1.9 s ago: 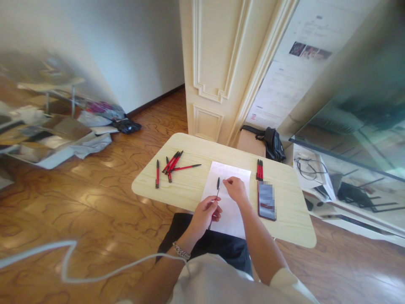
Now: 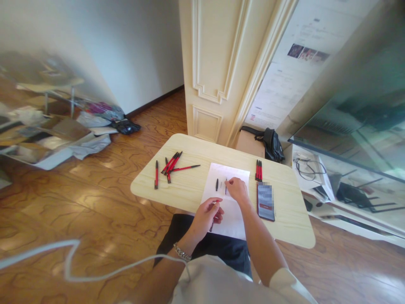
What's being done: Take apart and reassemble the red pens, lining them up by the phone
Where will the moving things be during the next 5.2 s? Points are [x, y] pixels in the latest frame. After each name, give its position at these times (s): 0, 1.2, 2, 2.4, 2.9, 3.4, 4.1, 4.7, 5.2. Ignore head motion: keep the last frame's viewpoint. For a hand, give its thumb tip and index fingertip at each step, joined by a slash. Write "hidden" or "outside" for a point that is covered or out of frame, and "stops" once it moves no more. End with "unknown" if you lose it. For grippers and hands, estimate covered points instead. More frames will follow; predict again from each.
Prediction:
red pen barrel: [213, 217] [220, 220] [216, 221] [220, 211] [230, 197] [236, 191] [237, 187] [237, 187] [235, 184]
left hand: [220, 203]/[222, 201] [228, 203]/[226, 212] [224, 203]/[223, 208] [222, 196]/[222, 197] [225, 197]/[224, 194] [221, 202]/[220, 201] [216, 206]/[218, 200] [217, 209]/[217, 207] [225, 215]/[224, 222]
right hand: [227, 181]/[228, 186] [225, 202]/[222, 202] [230, 185]/[229, 186] [225, 203]/[225, 199] [230, 197]/[230, 191] [236, 190]/[236, 188] [232, 204]/[240, 190] [243, 197]/[240, 198] [234, 185]/[238, 186]

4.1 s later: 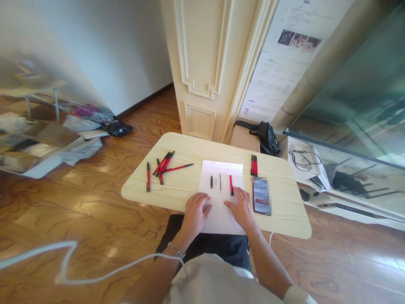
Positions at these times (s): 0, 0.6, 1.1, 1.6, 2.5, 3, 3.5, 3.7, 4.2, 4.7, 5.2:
red pen barrel: [232, 185] [232, 185] [230, 181] [227, 190] hidden hidden hidden hidden hidden [221, 194] [213, 189]
left hand: [210, 205]/[212, 199] [210, 208]/[211, 206] [219, 214]/[219, 220] [215, 207]/[217, 203] [216, 201]/[218, 199] [215, 201]/[217, 200] [215, 202]/[217, 200] [214, 201]/[216, 200] [214, 200]/[216, 198] [219, 197]/[219, 192] [217, 189]/[217, 184]
right hand: [228, 201]/[234, 187] [237, 194]/[235, 195] [229, 182]/[233, 183] [228, 186]/[226, 191] [226, 188]/[222, 188] [213, 251]/[209, 251] [198, 223]/[201, 217] unknown

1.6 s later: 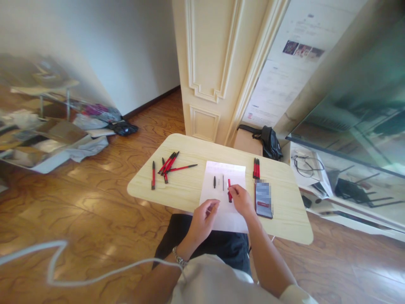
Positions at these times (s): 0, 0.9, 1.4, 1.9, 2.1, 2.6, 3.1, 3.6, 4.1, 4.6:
red pen barrel: [230, 191] hidden hidden hidden hidden hidden [225, 194] [216, 189] [213, 189] [216, 192]
left hand: [219, 206]/[220, 204] [219, 201]/[221, 199] [218, 201]/[219, 201] [218, 202]/[220, 201] [217, 201]/[219, 201] [217, 200]/[219, 199] [223, 197]/[223, 193] [221, 189]/[220, 185] [219, 190]/[219, 186] [224, 193]/[223, 189]
right hand: [231, 187]/[229, 192] [229, 189]/[225, 189] [214, 251]/[210, 252] [200, 223]/[203, 218] unknown

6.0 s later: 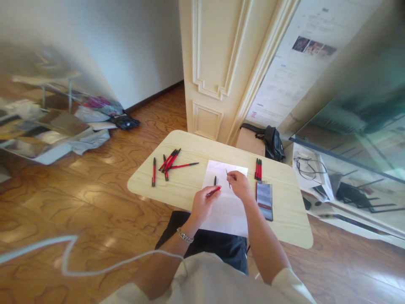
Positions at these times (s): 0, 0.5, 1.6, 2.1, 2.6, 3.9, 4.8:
thin ink refill: [228, 178] [228, 178] [217, 182] [217, 182] [222, 182] stops
right hand: [228, 176]/[226, 176] [230, 177]/[229, 175] [221, 181]/[220, 182] [222, 180]/[221, 181] [229, 171]/[227, 170] [226, 175]/[224, 176] [227, 175]/[225, 175]

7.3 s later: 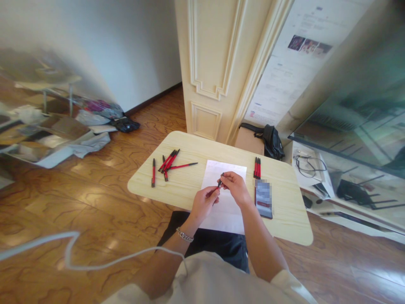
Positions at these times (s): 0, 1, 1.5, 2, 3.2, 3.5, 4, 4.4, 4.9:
red pen barrel: [213, 193] [215, 194] [216, 193] [216, 194] [218, 192] [218, 190] [223, 180] [242, 180] [245, 183]
black pen tip grip: [220, 180] [223, 182] [223, 184] [222, 186] [225, 183] [226, 181] [209, 178] [233, 187] [234, 193]
left hand: [220, 191]/[222, 190] [222, 194]/[222, 194] [223, 193]/[224, 193] [223, 193]/[223, 193] [225, 192]/[225, 193] [226, 189]/[226, 189] [221, 180]/[219, 178] [223, 190]/[220, 184] [218, 189]/[216, 186]
right hand: [222, 178]/[221, 177] [220, 182]/[220, 185] [226, 179]/[222, 178] [223, 181]/[223, 183] [223, 180]/[226, 186] [227, 179]/[226, 181] [234, 182]/[232, 182] [257, 171]/[250, 172] [256, 171]/[250, 176]

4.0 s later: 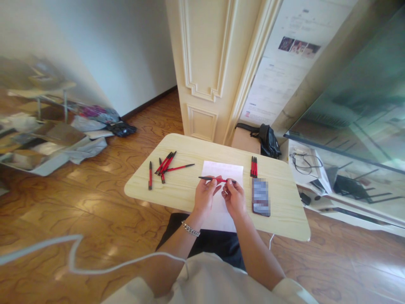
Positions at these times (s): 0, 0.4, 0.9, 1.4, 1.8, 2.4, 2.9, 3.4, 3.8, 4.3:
red pen barrel: [219, 180] [238, 180] [241, 182] [243, 183] [250, 181] [247, 172] [244, 174] [243, 174] [246, 173] [255, 177]
black pen tip grip: [204, 178] [228, 186] [230, 192] [232, 192] [241, 188] [234, 168] [234, 172] [233, 172] [234, 170] [243, 187]
left hand: [216, 180]/[215, 178] [219, 190]/[216, 184] [214, 189]/[212, 186] [215, 189]/[213, 187] [221, 187]/[221, 184] [227, 185]/[229, 177] stops
right hand: [229, 182]/[228, 182] [252, 169]/[246, 171] [252, 169]/[245, 175] [253, 170]/[248, 175] [257, 166]/[253, 170] [242, 167]/[241, 169] [236, 171]/[235, 172] [235, 172]/[234, 173] [237, 169]/[237, 171] [268, 170]/[254, 175]

